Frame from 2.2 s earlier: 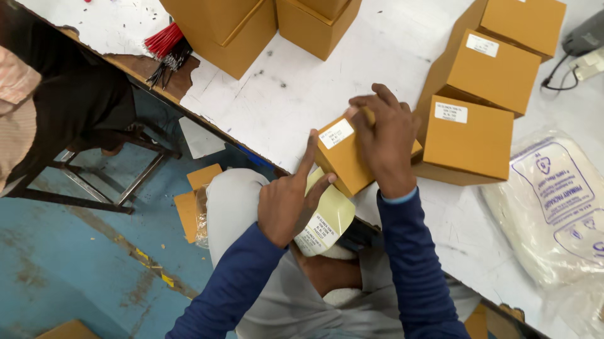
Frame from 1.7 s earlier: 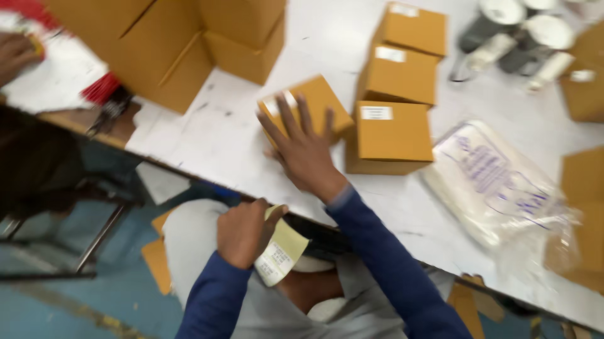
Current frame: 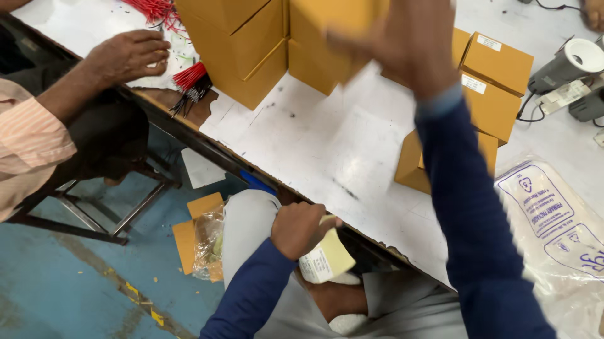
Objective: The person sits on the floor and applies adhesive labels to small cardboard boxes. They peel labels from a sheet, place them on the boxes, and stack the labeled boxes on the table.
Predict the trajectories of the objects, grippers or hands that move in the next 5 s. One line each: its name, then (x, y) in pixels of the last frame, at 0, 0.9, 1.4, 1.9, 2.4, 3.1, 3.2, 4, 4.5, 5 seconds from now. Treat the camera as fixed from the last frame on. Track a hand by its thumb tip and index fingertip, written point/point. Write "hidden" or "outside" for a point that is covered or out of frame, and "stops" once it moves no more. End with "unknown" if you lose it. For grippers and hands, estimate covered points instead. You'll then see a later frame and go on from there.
yellow label sheet: (325, 256) (354, 183) (337, 189) (323, 286) (332, 221) (337, 212) (337, 212) (351, 250) (339, 222) (338, 226)
white printed label: hidden (375, 183) (353, 182) (337, 153) (376, 158) (352, 214) (351, 214) (320, 156) stops
left hand: (340, 222)/(316, 226) (342, 162)/(349, 159) (328, 157)/(335, 159) (351, 243)/(345, 231) (329, 201)/(331, 191) (338, 197)/(340, 190) (338, 197)/(340, 190) (352, 239)/(352, 227) (335, 214)/(328, 177) (339, 212)/(329, 171)
right hand: (329, 58)/outside (381, 179)/(396, 160) (360, 180)/(366, 173) (347, 147)/(349, 144) (384, 155)/(390, 139) (370, 208)/(368, 196) (369, 207)/(367, 195) (328, 151)/(327, 136) (328, 152)/(331, 139) (330, 149)/(332, 140)

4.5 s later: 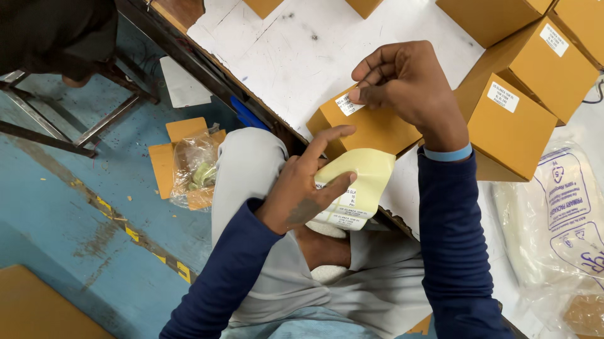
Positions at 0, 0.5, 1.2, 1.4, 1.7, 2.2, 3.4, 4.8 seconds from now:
yellow label sheet: (353, 188) (350, 192) (350, 193) (349, 192) (351, 194) (342, 165) (333, 201) (319, 169)
left hand: (351, 179)/(348, 132) (354, 176)/(351, 124) (355, 177)/(351, 125) (354, 176)/(352, 124) (354, 179)/(354, 129) (341, 146)/(344, 140) (315, 157)/(316, 176) (322, 121)/(322, 133)
right hand: (353, 98)/(360, 81) (355, 94)/(360, 83) (353, 99)/(371, 83) (358, 95)/(389, 79) (365, 87)/(386, 65) (362, 181)/(367, 156) (357, 111)/(350, 88) (380, 118)/(383, 111)

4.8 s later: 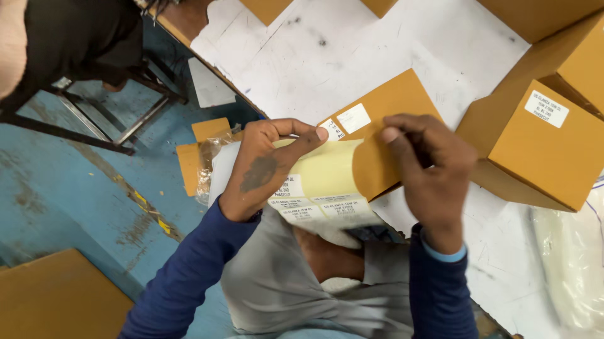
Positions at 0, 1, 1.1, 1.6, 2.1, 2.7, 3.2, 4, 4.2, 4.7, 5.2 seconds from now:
yellow label sheet: (321, 184) (365, 286) (359, 282) (364, 280) (354, 281) stops
white printed label: (286, 186) (353, 313) (346, 310) (347, 300) (342, 313) (341, 308) stops
left hand: (322, 135)/(325, 146) (327, 125)/(323, 141) (326, 125)/(321, 143) (318, 124)/(316, 137) (317, 126)/(314, 141) (319, 127)/(316, 137) (318, 126)/(313, 140) (321, 127)/(309, 147) stops
right hand: (386, 130)/(389, 122) (398, 309)/(388, 278) (392, 309)/(381, 281) (391, 306)/(382, 283) (387, 309)/(376, 285) (386, 307)/(375, 284) stops

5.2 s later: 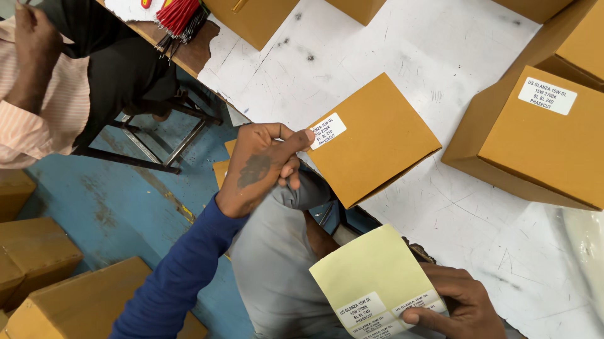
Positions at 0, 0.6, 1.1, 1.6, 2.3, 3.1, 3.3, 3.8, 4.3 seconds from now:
yellow label sheet: (377, 283) (379, 280) (377, 281) (376, 283) (377, 281) (385, 280) (385, 281) (397, 284) (402, 277)
white printed label: (361, 311) (361, 304) (362, 307) (361, 309) (360, 306) (366, 302) (370, 306) (381, 308) (386, 301)
left hand: (311, 133)/(303, 156) (309, 132)/(309, 151) (314, 134)/(308, 150) (315, 134)/(307, 150) (317, 134)/(310, 149) (314, 132)/(305, 150) (312, 131)/(303, 150) (308, 129)/(299, 149) (306, 131)/(288, 155)
right hand: (408, 312)/(398, 288) (407, 309)/(402, 287) (406, 310)/(400, 288) (406, 311)/(400, 289) (406, 310)/(401, 287) (412, 309)/(404, 286) (416, 307)/(407, 284) (427, 306)/(417, 285) (432, 301)/(424, 276)

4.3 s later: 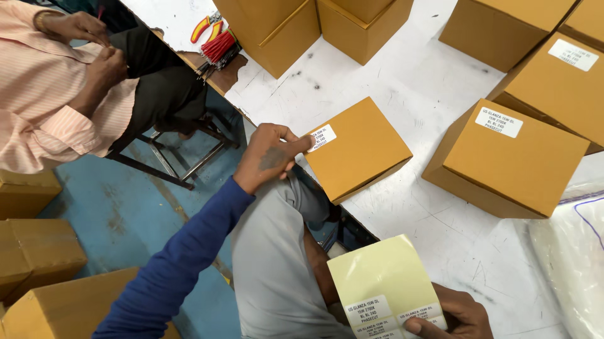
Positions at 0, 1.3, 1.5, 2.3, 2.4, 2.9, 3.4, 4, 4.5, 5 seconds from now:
small brown cardboard box: (357, 150) (357, 150) (367, 142) (380, 90) (414, 72) (475, 42) stops
small brown cardboard box: (363, 8) (363, 8) (363, 8) (363, 8) (363, 8) (363, 8) outside (358, 142) (309, 142) (309, 142)
yellow label sheet: (385, 290) (383, 288) (385, 286) (379, 310) (380, 305) (389, 273) (383, 287) (420, 273) (399, 151) (387, 155)
white printed label: (321, 137) (321, 137) (336, 130) (347, 67) (393, 39) outside stops
white printed label: (368, 313) (366, 313) (366, 308) (362, 329) (361, 327) hidden hidden (403, 276) (370, 124) (374, 137)
left hand: (313, 139)/(296, 158) (323, 115)/(331, 125) (339, 125)/(338, 133) (384, 126)/(354, 51) (397, 104)/(397, 21) (414, 46)/outside outside (361, 158)/(343, 110) (376, 117)/(394, 119) (381, 104)/(402, 123)
right hand: (411, 315)/(406, 291) (413, 316)/(405, 287) (411, 317)/(402, 293) outside/(398, 307) outside/(399, 308) (414, 318)/(413, 289) (405, 301)/(414, 281) (424, 285)/(452, 252) (419, 151)/(478, 93) (392, 135)/(403, 118)

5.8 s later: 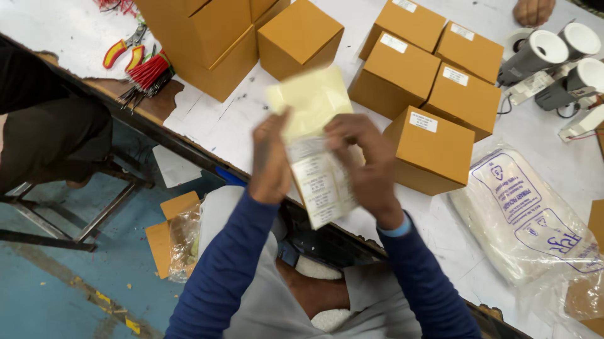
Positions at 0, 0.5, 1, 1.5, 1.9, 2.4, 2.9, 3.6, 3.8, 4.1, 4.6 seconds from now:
small brown cardboard box: (318, 152) (318, 152) (318, 152) (318, 152) (318, 152) (318, 151) (334, 159) (439, 40) (421, 42) (445, 42) (445, 42)
small brown cardboard box: (299, 40) (299, 40) (299, 40) (299, 40) (299, 40) (299, 40) (299, 40) (299, 40) (299, 40) (308, 49) (358, 125)
yellow label sheet: (316, 146) (294, 215) (298, 205) (300, 203) (301, 203) (305, 204) (282, 178) (272, 183) (291, 186) (299, 178) (306, 132)
white printed label: (329, 136) (317, 132) (311, 134) (309, 135) (311, 137) (311, 134) (319, 130) hidden hidden hidden hidden
left hand: (281, 108)/(295, 104) (302, 164)/(306, 162) (308, 166)/(301, 135) (310, 167)/(301, 140) (310, 169)/(288, 127) (312, 164)/(292, 145) (266, 140)/(271, 150) (250, 143)/(260, 162) (268, 145)/(275, 161) (276, 140)/(282, 159) (261, 95)/(280, 106)
right hand: (350, 129)/(345, 129) (324, 121)/(328, 124) (320, 124)/(324, 126) (316, 126)/(325, 127) (306, 134)/(338, 106) (319, 129)/(328, 109) (343, 199)/(330, 121) (432, 65)/(462, 17) (421, 67)/(436, 15) (293, 60)/outside (370, 127)/(362, 104)

